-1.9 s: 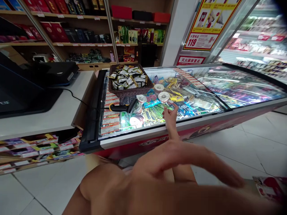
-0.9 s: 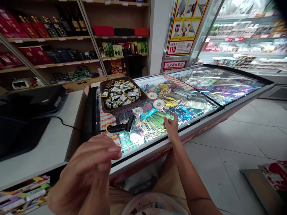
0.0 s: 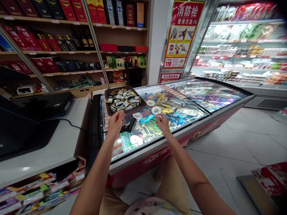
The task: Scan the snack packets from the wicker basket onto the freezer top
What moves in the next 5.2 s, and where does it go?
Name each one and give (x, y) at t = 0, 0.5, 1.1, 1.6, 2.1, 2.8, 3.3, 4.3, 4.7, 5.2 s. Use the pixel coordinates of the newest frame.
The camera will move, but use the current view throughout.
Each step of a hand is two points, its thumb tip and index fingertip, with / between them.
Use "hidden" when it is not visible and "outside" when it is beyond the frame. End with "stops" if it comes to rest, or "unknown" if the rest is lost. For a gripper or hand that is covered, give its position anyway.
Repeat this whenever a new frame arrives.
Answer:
black handheld barcode scanner: (130, 125) (130, 125) (130, 125) (128, 126) (110, 88) (114, 82) (119, 82) (119, 81) (118, 82) (117, 83)
black and gold snack packet: hidden hidden hidden hidden hidden (130, 93) (137, 89) (143, 88) (159, 93) hidden
left hand: (124, 109)/(126, 116) (130, 95)/(127, 109) (128, 97)/(125, 110) (130, 133)/(127, 126) (114, 93)/(112, 97) (116, 86)/(113, 92) (122, 85)/(120, 92) (122, 84)/(119, 92) (120, 86)/(118, 93) (120, 86)/(117, 93)
right hand: (155, 115)/(156, 116) (145, 94)/(145, 108) (144, 95)/(143, 109) (145, 100)/(145, 105) (147, 99)/(148, 103) (131, 92)/(134, 97) (143, 85)/(144, 87) (149, 84)/(149, 86) (161, 92)/(163, 88) (137, 89)/(141, 93)

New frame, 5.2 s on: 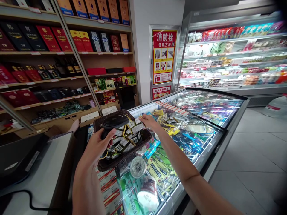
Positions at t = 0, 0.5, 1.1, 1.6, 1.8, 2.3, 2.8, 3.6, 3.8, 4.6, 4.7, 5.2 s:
black handheld barcode scanner: (113, 123) (118, 124) (120, 124) (118, 123) (117, 123) (116, 124) (122, 125) (112, 123) (107, 125) (119, 125) (124, 126) (125, 126)
black and gold snack packet: (138, 127) (143, 118) (150, 115) (164, 121) (165, 120) hidden hidden hidden hidden hidden hidden hidden
black and gold snack packet: hidden hidden hidden hidden hidden (135, 130) (145, 120) (167, 119) hidden hidden hidden hidden
left hand: (117, 128)/(114, 136) (121, 130)/(118, 136) (124, 130)/(120, 137) (122, 129)/(117, 136) (120, 129)/(116, 136) (121, 130)/(116, 137) (125, 131)/(121, 139) (116, 130)/(113, 136) (112, 131)/(108, 137) (123, 132)/(118, 138) (128, 132)/(122, 138) (129, 133)/(124, 139)
right hand: (138, 118)/(144, 122) (146, 109)/(148, 114) (154, 109)/(155, 113) (164, 116)/(168, 114) (163, 117)/(168, 114) (140, 135)/(140, 132) (147, 114)/(149, 115) (163, 117)/(162, 116) (148, 117)/(151, 120) (149, 116)/(153, 116) (151, 116)/(154, 116) (147, 118)/(150, 119)

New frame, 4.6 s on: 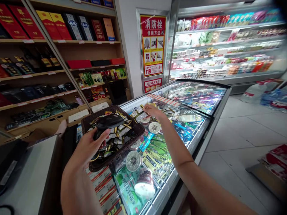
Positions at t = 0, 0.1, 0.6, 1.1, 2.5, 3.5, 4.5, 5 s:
black handheld barcode scanner: (108, 123) (113, 124) (115, 123) (109, 123) (109, 125) (89, 126) (97, 126) (101, 124)
black and gold snack packet: (140, 113) (141, 114) (137, 117) (149, 107) hidden hidden hidden hidden
black and gold snack packet: hidden hidden hidden hidden (132, 116) (157, 112) hidden hidden
left hand: (113, 130)/(108, 136) (117, 129)/(113, 136) (119, 130)/(114, 137) (114, 130)/(110, 137) (113, 133)/(109, 139) (94, 131)/(90, 139) (102, 132)/(99, 139) (105, 131)/(101, 140)
right hand: (141, 110)/(145, 110) (142, 110)/(146, 110) (138, 113)/(142, 113) (152, 106)/(152, 106) (133, 112)/(138, 113) (155, 108)/(158, 106) (130, 114)/(131, 113) (135, 109)/(136, 109)

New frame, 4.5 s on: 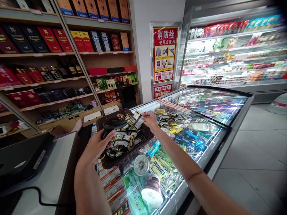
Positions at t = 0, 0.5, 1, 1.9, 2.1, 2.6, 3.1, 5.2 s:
black handheld barcode scanner: (113, 125) (117, 125) (109, 126) (114, 125) (118, 126) (120, 126) (104, 128) (106, 126)
black and gold snack packet: (138, 120) (141, 116) (160, 113) hidden hidden hidden hidden hidden
black and gold snack packet: hidden hidden hidden (136, 124) (141, 121) (140, 123) hidden hidden
left hand: (118, 131)/(114, 137) (120, 131)/(115, 139) (114, 132)/(110, 138) (118, 131)/(115, 137) (121, 131)/(117, 137) (123, 132)/(119, 138) (109, 132)/(105, 140) (110, 131)/(107, 138)
right hand: (141, 117)/(142, 117) (146, 113)/(147, 113) (154, 112)/(155, 110) (140, 115)/(141, 118) (143, 113)/(144, 116) (142, 114)/(144, 117) unknown

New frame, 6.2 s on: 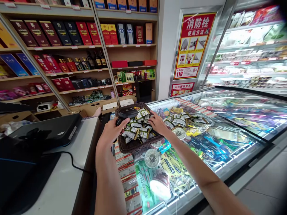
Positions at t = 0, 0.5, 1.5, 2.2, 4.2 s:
black handheld barcode scanner: (126, 115) (128, 114) (128, 114) (136, 118) (128, 113)
black and gold snack packet: hidden hidden (143, 118) (155, 115) (200, 127)
left hand: (130, 119)/(126, 124) (132, 119)/(127, 124) (133, 119)/(128, 125) (140, 125)/(133, 129) (133, 118)/(127, 124)
right hand: (149, 121)/(148, 122) (146, 126)/(143, 121) (145, 120)/(143, 116) (158, 112)/(158, 114) (193, 121)/(197, 118)

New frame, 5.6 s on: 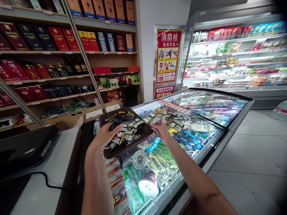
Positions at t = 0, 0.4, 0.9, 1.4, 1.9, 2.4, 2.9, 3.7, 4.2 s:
black handheld barcode scanner: (121, 120) (130, 121) (130, 121) (112, 125) (98, 126) (111, 122) (131, 123) (142, 129) (137, 126)
black and gold snack packet: (152, 119) (151, 120) (158, 121) (162, 119) hidden hidden hidden hidden hidden
black and gold snack packet: hidden hidden hidden hidden (135, 124) (147, 116) (153, 121) (157, 128) (169, 117)
left hand: (125, 125)/(120, 131) (133, 126)/(127, 132) (134, 126)/(126, 133) (116, 128)/(110, 135) (102, 130)/(98, 136) (115, 127)/(112, 132) (134, 129)/(127, 134) (144, 137)/(136, 140) (140, 134)/(130, 139)
right hand: (151, 125)/(157, 122) (150, 125)/(156, 121) (155, 123)/(162, 121) (162, 118)/(167, 117) (136, 128)/(139, 122) (151, 123)/(149, 120) (160, 121)/(157, 119) (157, 123)/(155, 121) (174, 117)/(174, 117)

